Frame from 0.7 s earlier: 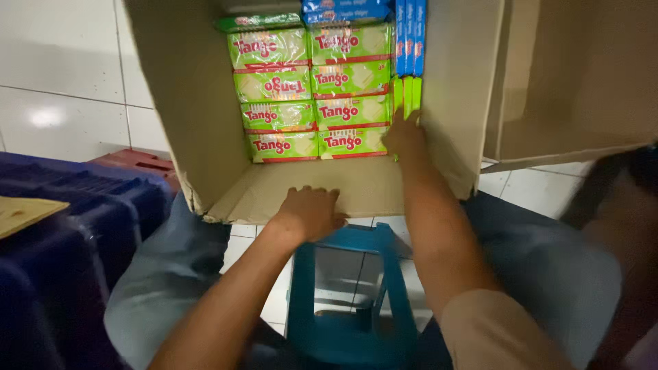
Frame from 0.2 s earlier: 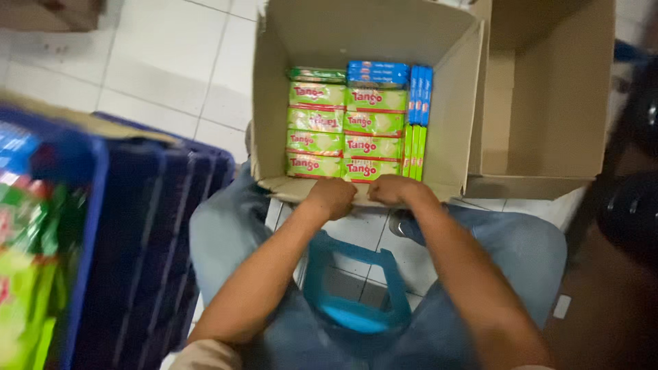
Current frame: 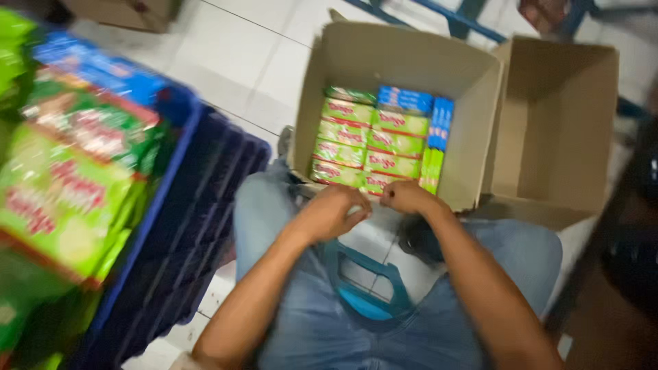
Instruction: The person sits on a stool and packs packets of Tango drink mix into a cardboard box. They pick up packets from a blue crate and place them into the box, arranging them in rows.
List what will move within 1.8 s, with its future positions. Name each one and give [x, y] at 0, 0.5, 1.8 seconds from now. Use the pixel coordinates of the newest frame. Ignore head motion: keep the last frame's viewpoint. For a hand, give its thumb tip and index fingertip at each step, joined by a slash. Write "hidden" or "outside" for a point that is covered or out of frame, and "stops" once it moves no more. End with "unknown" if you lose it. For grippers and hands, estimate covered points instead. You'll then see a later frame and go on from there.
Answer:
dark green Tango packet: [23, 293] [23, 293] [254, 194]
left hand: [366, 214]/[368, 214] outside [214, 215]/[182, 189]
right hand: [382, 200]/[386, 202] [182, 253]/[165, 220] [302, 271]/[293, 261]

